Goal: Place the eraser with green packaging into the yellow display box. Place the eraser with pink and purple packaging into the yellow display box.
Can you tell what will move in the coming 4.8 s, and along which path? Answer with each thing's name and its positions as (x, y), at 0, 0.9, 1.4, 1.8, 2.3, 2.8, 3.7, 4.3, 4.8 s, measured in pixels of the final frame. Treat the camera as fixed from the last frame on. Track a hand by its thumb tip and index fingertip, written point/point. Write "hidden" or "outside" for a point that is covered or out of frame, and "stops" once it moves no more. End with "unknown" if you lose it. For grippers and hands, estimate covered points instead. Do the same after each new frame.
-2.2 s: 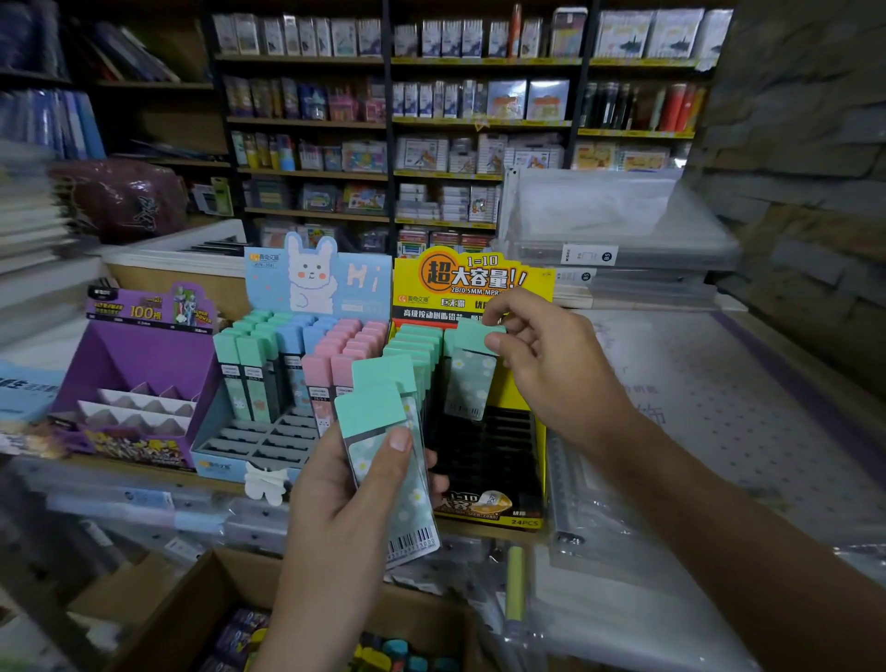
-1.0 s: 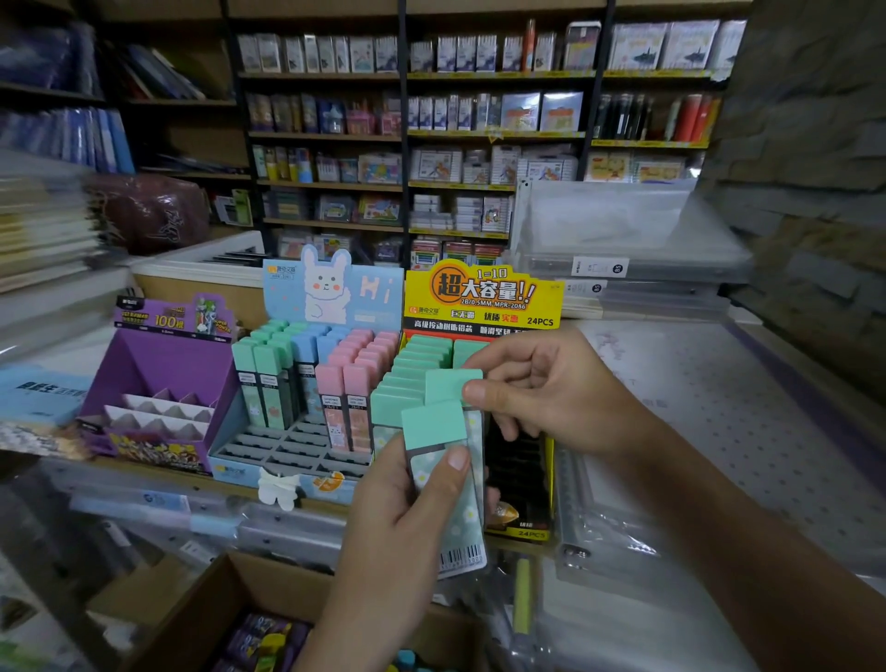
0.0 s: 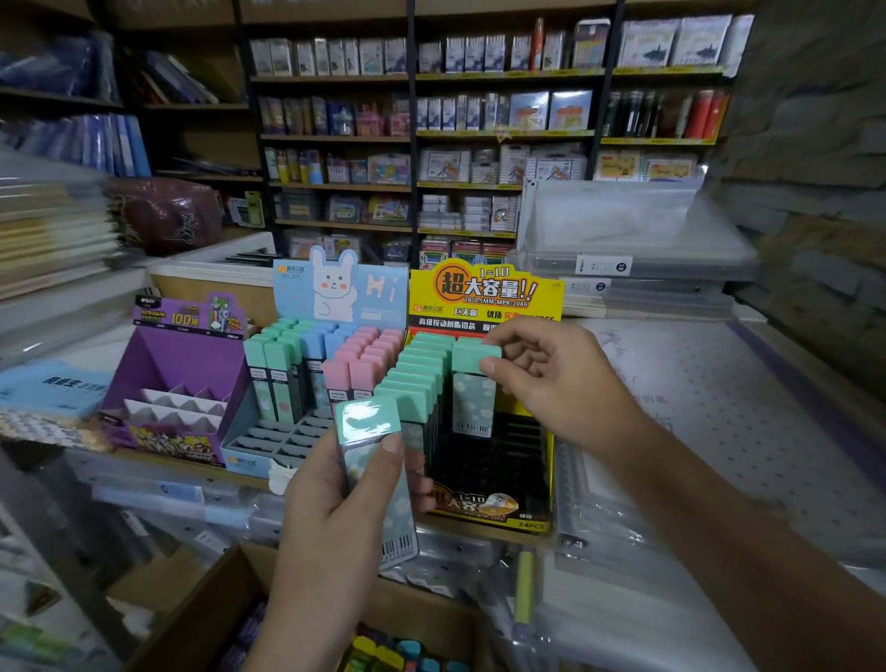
green eraser pack: (475, 388) (483, 407) (483, 407) (483, 407) hidden hidden hidden hidden hidden
green eraser pack: (377, 481) (423, 380) (470, 332) (471, 367) (475, 390) (473, 391) (474, 403) stops
left hand: (396, 444)/(412, 434) (438, 352)/(449, 326) (477, 314)/(464, 295) (478, 345)/(475, 334) (477, 352)/(493, 344) (476, 352)/(484, 356) (479, 365)/(490, 366) (414, 384)/(426, 379) outside/(303, 671)
right hand: (481, 364)/(480, 353) (501, 347)/(486, 343) (594, 428)/(600, 446) (600, 428)/(604, 448) (600, 430)/(605, 445) (603, 430)/(608, 445) (601, 432)/(607, 446) (559, 428)/(553, 448) outside

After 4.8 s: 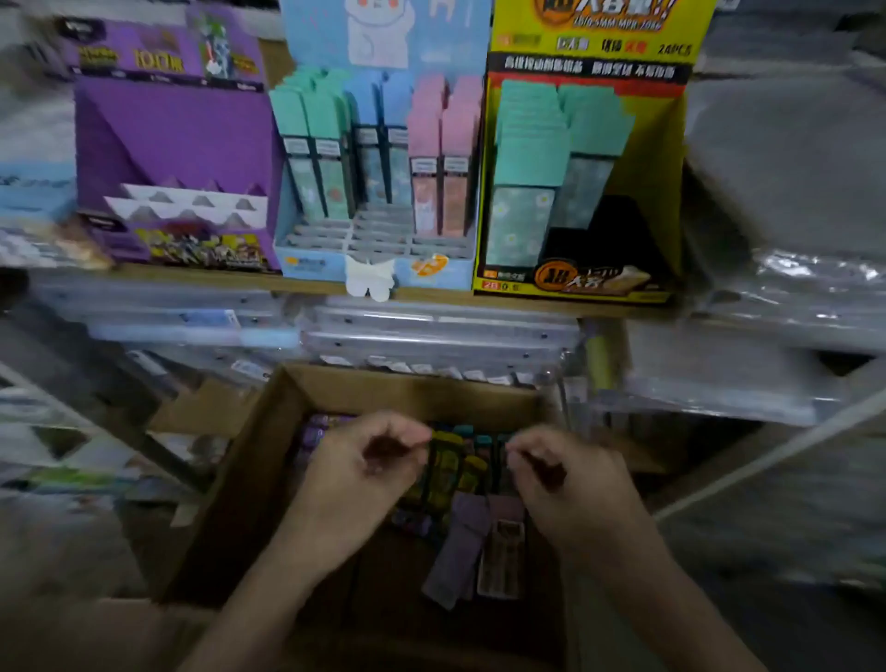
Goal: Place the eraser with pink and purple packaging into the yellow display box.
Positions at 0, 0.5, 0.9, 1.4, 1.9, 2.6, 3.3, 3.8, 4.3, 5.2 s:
pink eraser pack: hidden hidden hidden hidden hidden (440, 483) (505, 373) hidden hidden outside
pink eraser pack: (503, 549) (496, 539) (490, 541) (477, 544) (468, 561) (482, 475) (552, 395) (574, 324) (579, 307) (566, 278)
purple eraser pack: (471, 520) (466, 519) (460, 519) (446, 520) (449, 519) hidden hidden hidden hidden hidden
purple eraser pack: (454, 561) (447, 565) (447, 575) (437, 574) (433, 565) (420, 466) (445, 377) (505, 306) (521, 296) (507, 268)
left hand: (419, 460)/(430, 447) (452, 550)/(462, 530) (450, 554)/(443, 531) (440, 557)/(432, 527) (443, 544)/(453, 540) (464, 473)/(461, 429) (513, 446)/(516, 375) (566, 360)/(558, 310) (580, 334)/(556, 287) (562, 310)/(547, 267)
right hand: (510, 460)/(507, 461) (490, 534)/(482, 538) (481, 565)/(478, 545) (465, 545)/(458, 526) (459, 552)/(462, 549) (484, 482)/(486, 457) (549, 405)/(556, 375) (697, 277)/(690, 240) (709, 86)/(704, 93) (647, 123)/(660, 87)

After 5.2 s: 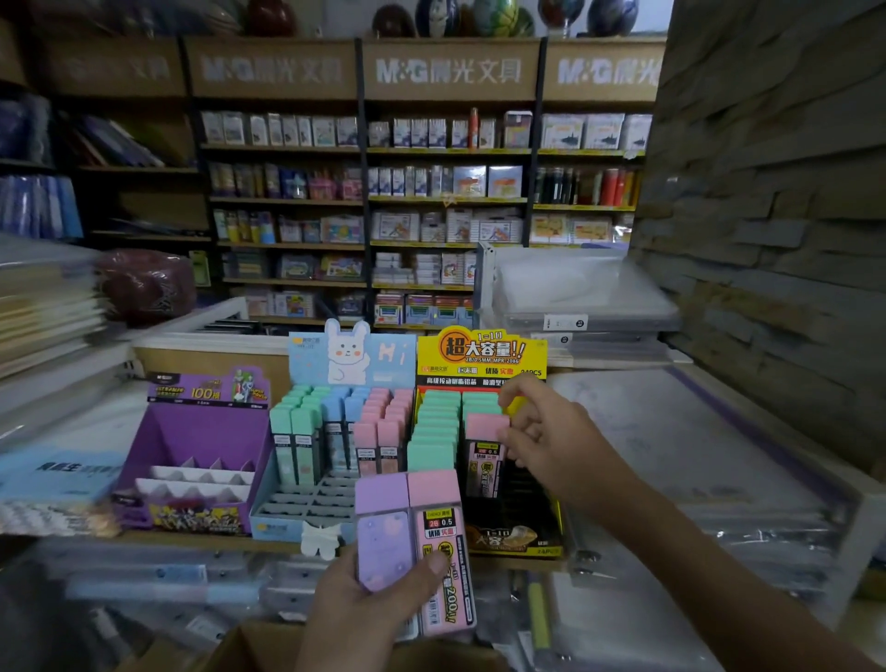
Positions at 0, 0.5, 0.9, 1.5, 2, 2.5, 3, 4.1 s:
pink eraser pack: (483, 454) (459, 443) (459, 443) (459, 443) hidden hidden hidden hidden
pink eraser pack: (442, 551) (445, 545) (461, 544) (491, 465) (485, 455) (482, 462) (481, 463) (505, 456)
purple eraser pack: hidden hidden hidden (410, 473) (406, 477) (413, 476) hidden (550, 403)
purple eraser pack: (386, 553) (391, 544) (404, 542) (387, 528) (381, 529) (386, 527) (398, 526) (461, 493)
left hand: (449, 574)/(436, 539) (453, 568)/(442, 539) (470, 562)/(454, 511) (420, 529)/(431, 507) (397, 500)/(426, 518) (396, 495)/(402, 520) (412, 495)/(424, 496) (465, 469)/(488, 465)
right hand: (506, 427)/(501, 414) (513, 425)/(498, 427) (477, 456)/(476, 449) (511, 422)/(510, 403) (505, 429)/(501, 418) (501, 440)/(498, 427) (500, 439)/(493, 427) (571, 364)/(568, 360)

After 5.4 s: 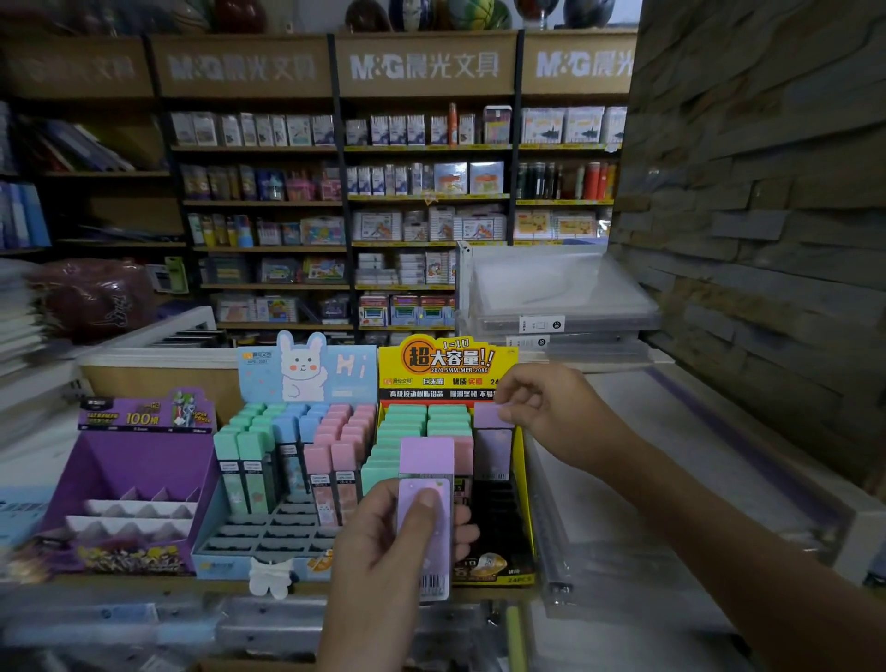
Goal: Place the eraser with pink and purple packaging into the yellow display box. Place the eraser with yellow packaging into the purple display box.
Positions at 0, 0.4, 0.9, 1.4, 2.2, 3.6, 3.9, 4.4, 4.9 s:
purple eraser pack: (425, 518) (429, 513) (455, 406) (495, 366) (497, 428) (496, 449) (489, 437) stops
left hand: (428, 495)/(446, 487) (429, 490)/(453, 485) (457, 385)/(475, 369) (496, 357)/(507, 346) (505, 413)/(509, 390) (496, 414)/(504, 411) (488, 413)/(504, 410) (420, 475)/(435, 469) outside
right hand: (505, 409)/(500, 406) (508, 413)/(498, 407) (576, 436)/(585, 447) (594, 485)/(600, 496) (598, 487)/(602, 498) (596, 486)/(596, 494) (598, 486)/(599, 498) (586, 478)/(580, 477) outside

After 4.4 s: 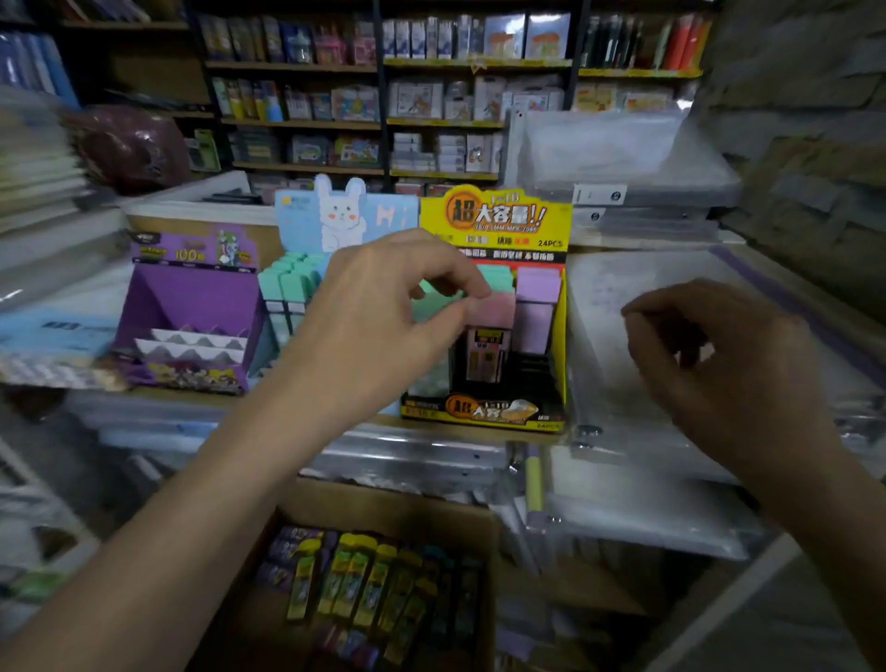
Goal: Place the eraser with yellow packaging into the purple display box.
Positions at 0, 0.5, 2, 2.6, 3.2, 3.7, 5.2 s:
yellow eraser pack: hidden hidden (397, 588) (381, 586) (376, 592) (360, 581) (53, 380)
bunch of yellow eraser packs: (359, 579) (359, 579) (364, 584) (369, 580) (361, 578) (344, 571) (3, 371)
left hand: (465, 305)/(481, 298) (303, 502)/(308, 491) (346, 596)/(348, 565) (366, 610)/(361, 582) (361, 604)/(363, 582) (358, 588)/(360, 570) outside/(71, 376)
right hand: (638, 327)/(631, 325) (403, 514)/(393, 520) (402, 609)/(406, 588) (381, 609)/(396, 583) (368, 612)/(381, 591) (354, 604)/(357, 577) (76, 391)/(97, 402)

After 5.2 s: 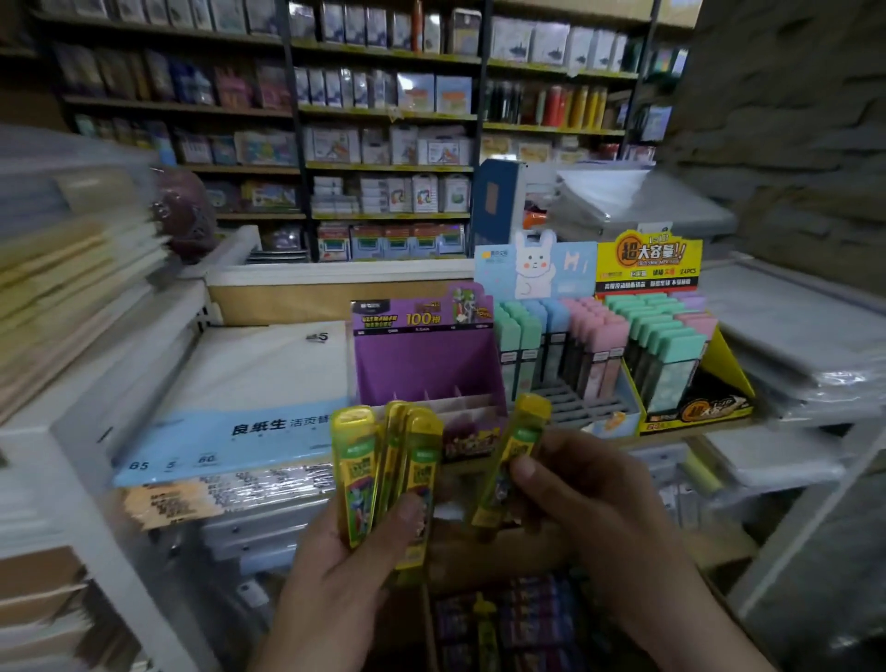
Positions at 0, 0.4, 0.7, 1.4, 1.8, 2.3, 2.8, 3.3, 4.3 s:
yellow eraser pack: (511, 461) (410, 350) (379, 342) (373, 366) (370, 365) (370, 365) (370, 365) hidden hidden
yellow eraser pack: (415, 488) (315, 385) (298, 332) (306, 343) (323, 345) (335, 355) (394, 340) (376, 358) (377, 370)
bunch of yellow eraser packs: (371, 478) (267, 374) (255, 325) (271, 330) (286, 331) (298, 337) (299, 345) (292, 341) (296, 348)
left hand: (421, 516)/(414, 467) (298, 388)/(323, 372) (288, 332)/(308, 323) (304, 338)/(325, 331) (322, 348)/(335, 338) (338, 359)/(349, 341) (326, 351)/(339, 344) (313, 340)/(324, 332) (306, 346)/(325, 339)
right hand: (522, 469)/(516, 478) (429, 358)/(426, 359) (396, 350)/(394, 336) (386, 379)/(397, 383) (384, 361)/(381, 361) (340, 351)/(348, 366) (396, 335)/(405, 341) (378, 357)/(386, 360) (386, 367)/(404, 390)

